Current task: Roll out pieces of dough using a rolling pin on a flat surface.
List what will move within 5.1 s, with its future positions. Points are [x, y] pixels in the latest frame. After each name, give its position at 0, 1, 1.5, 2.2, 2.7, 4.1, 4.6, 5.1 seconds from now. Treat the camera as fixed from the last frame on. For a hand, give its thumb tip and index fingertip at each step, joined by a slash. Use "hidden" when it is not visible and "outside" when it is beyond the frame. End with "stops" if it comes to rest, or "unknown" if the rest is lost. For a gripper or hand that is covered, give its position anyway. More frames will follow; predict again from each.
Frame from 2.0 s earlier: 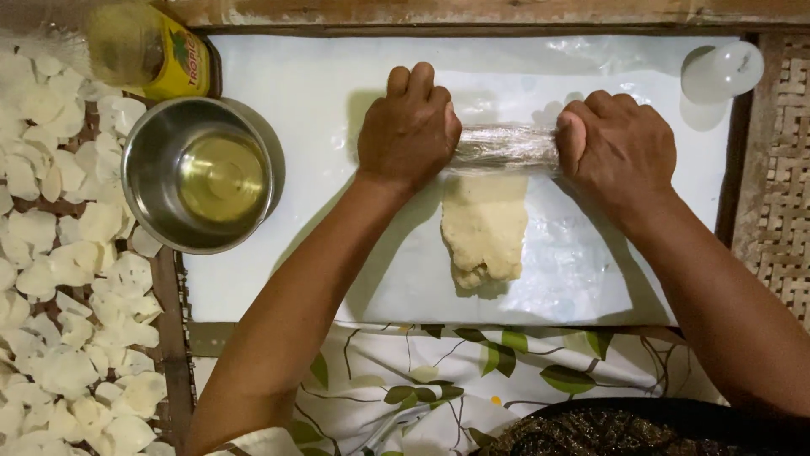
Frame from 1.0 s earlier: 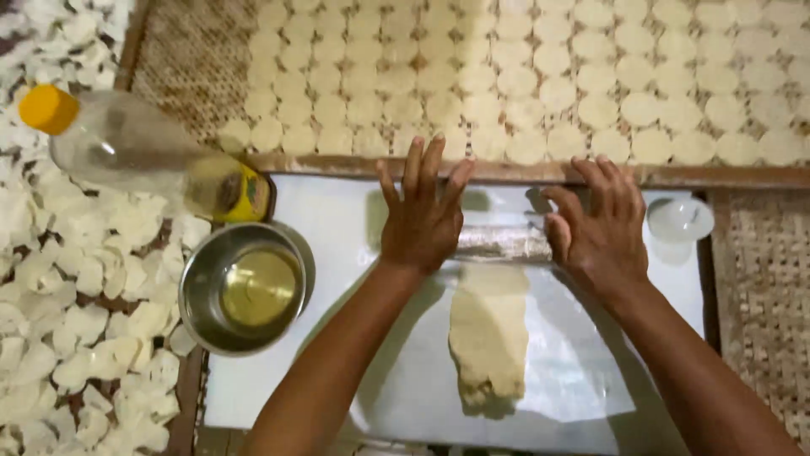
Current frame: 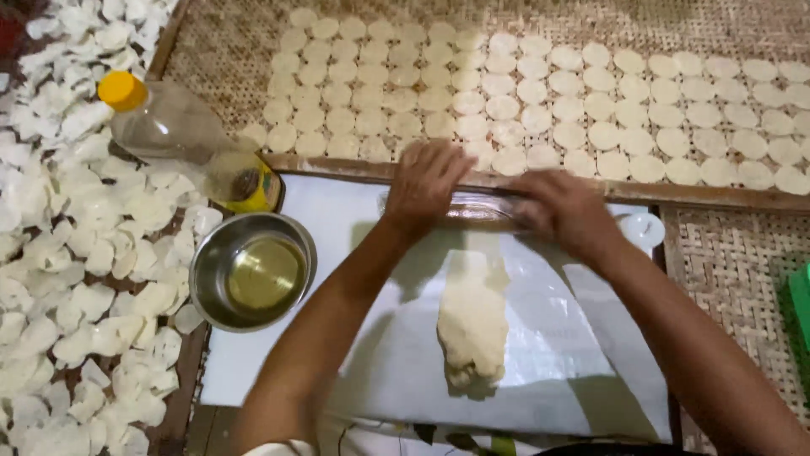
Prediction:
plastic-wrapped wooden rolling pin: [494, 208] [494, 310] [493, 293] [496, 287] [494, 270] [499, 220] [495, 216] [485, 285]
left hand: [467, 181]/[472, 166] [445, 291]/[437, 280] [444, 264]/[429, 269] [453, 272]/[442, 267] [440, 246]/[438, 237] [441, 161]/[448, 152] [449, 214]/[457, 198] [423, 283]/[451, 260]
right hand: [525, 207]/[521, 185] [512, 306]/[520, 289] [525, 267]/[534, 270] [503, 279]/[505, 268] [508, 240]/[498, 217] [517, 158]/[520, 128] [508, 233]/[507, 198] [517, 310]/[506, 266]

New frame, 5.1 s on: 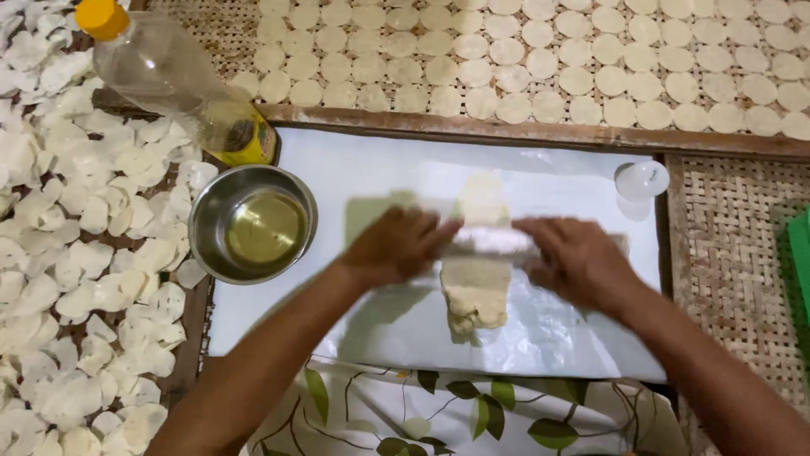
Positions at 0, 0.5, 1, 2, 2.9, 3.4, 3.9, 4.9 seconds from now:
plastic-wrapped wooden rolling pin: [496, 242] [497, 238] [495, 219] [500, 215] [491, 191] [493, 171] [489, 173] [483, 247]
left hand: [431, 241]/[461, 216] [442, 222]/[431, 221] [438, 200]/[427, 202] [454, 192]/[437, 188] [413, 164]/[436, 120] [410, 128]/[445, 84] [421, 160]/[447, 149] [446, 255]/[482, 217]
right hand: [528, 267]/[518, 222] [521, 227]/[529, 222] [525, 193]/[536, 212] [529, 186]/[536, 186] [539, 153]/[539, 116] [543, 125]/[545, 85] [506, 203]/[503, 154] [519, 281]/[504, 235]

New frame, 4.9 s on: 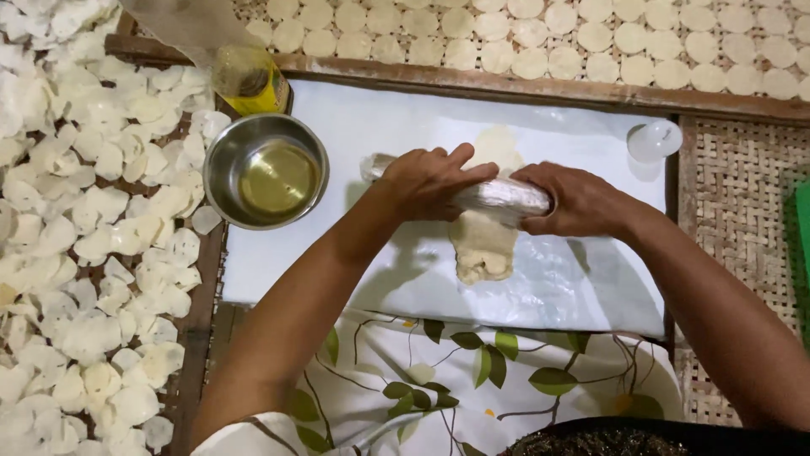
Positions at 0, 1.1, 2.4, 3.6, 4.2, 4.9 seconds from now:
plastic-wrapped wooden rolling pin: [491, 195] [482, 213] [480, 219] [479, 256] [480, 255] [519, 175]
left hand: [452, 203]/[491, 164] [462, 161]/[461, 118] [444, 188]/[462, 138] [455, 238]/[449, 190] [455, 239]/[449, 213] [457, 195]/[483, 161]
right hand: [525, 229]/[512, 183] [493, 169]/[500, 132] [492, 179]/[490, 153] [486, 234]/[487, 206] [486, 257]/[482, 224] [548, 210]/[527, 148]

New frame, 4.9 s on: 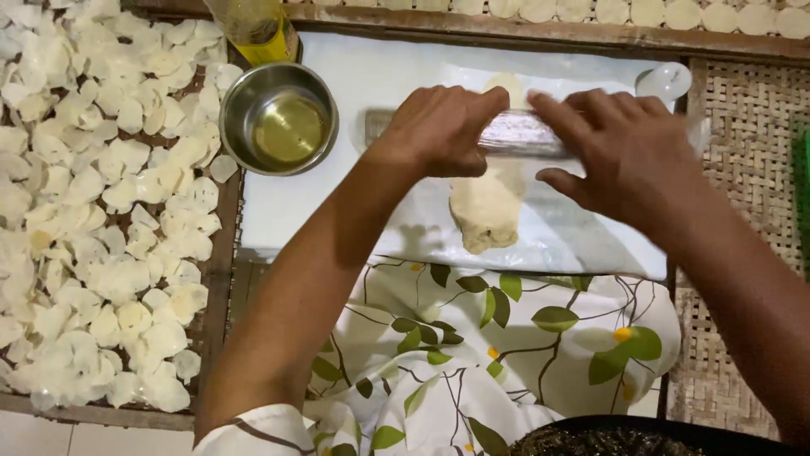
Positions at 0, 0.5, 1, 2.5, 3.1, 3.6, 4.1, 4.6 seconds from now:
plastic-wrapped wooden rolling pin: [526, 133] [494, 180] [483, 189] [497, 176] [498, 147] [503, 139] [509, 157] [496, 190]
left hand: [463, 153]/[490, 118] [452, 197]/[470, 150] [447, 174]/[438, 170] [464, 195]/[453, 146] [451, 126]/[465, 74] [445, 104]/[473, 60] [461, 116]/[467, 57] [459, 224]/[454, 176]
right hand: [554, 170]/[536, 104] [510, 204]/[510, 163] [506, 179]/[514, 181] [517, 193]/[533, 148] [525, 114]/[521, 103] [529, 82]/[526, 62] [529, 107]/[537, 81] [510, 208]/[526, 164]

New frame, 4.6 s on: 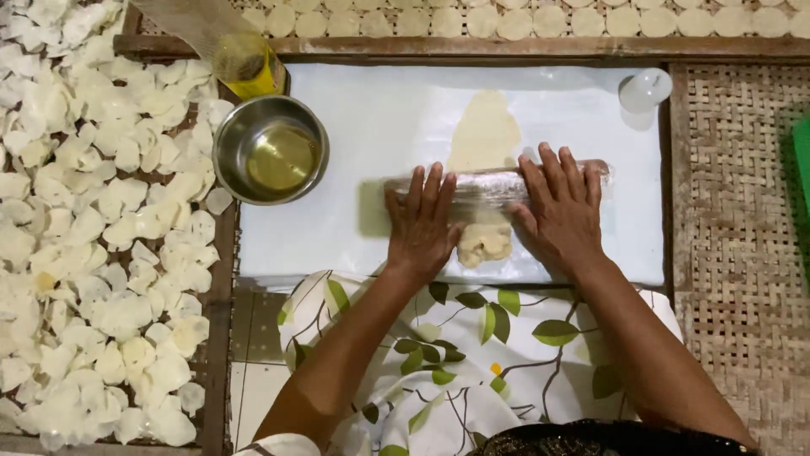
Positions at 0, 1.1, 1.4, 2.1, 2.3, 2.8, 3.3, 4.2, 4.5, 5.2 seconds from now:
plastic-wrapped wooden rolling pin: [496, 187] [485, 108] [483, 104] [480, 95] [483, 98] [484, 199] [484, 220] [478, 240] stops
left hand: [462, 225]/[453, 177] [435, 90]/[444, 38] [430, 76]/[439, 33] [448, 50]/[447, 38] [469, 118]/[471, 68] [443, 202]/[471, 175] [457, 165]/[455, 125] [418, 222]/[438, 162] [419, 228]/[439, 170] [420, 236]/[429, 184]
right hand: [512, 204]/[524, 159] [500, 49]/[502, 27] unknown

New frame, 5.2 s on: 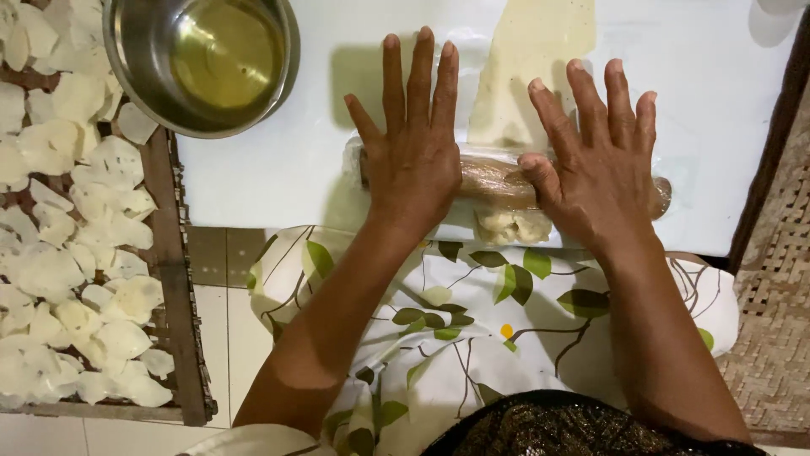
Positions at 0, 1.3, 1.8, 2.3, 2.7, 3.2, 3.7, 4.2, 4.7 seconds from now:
plastic-wrapped wooden rolling pin: [509, 181] [498, 180] [501, 170] [503, 122] [523, 105] [652, 212] [549, 167] [516, 165] [538, 121]
left hand: [420, 137]/[447, 48] [435, 177]/[438, 151] [434, 134]/[435, 134] [423, 50]/[442, 50] [486, 135]/[504, 89] [524, 179]/[614, 165] [465, 155]/[538, 133] [463, 162]/[443, 130] [457, 72]/[448, 72]
right hand: [522, 157]/[537, 87] [522, 188]/[532, 142] [574, 128]/[570, 153] [576, 32]/[579, 49] [549, 152]/[551, 70] [694, 238]/[736, 211] [579, 203]/[586, 136] [554, 167]/[566, 144] [624, 71]/[609, 107]

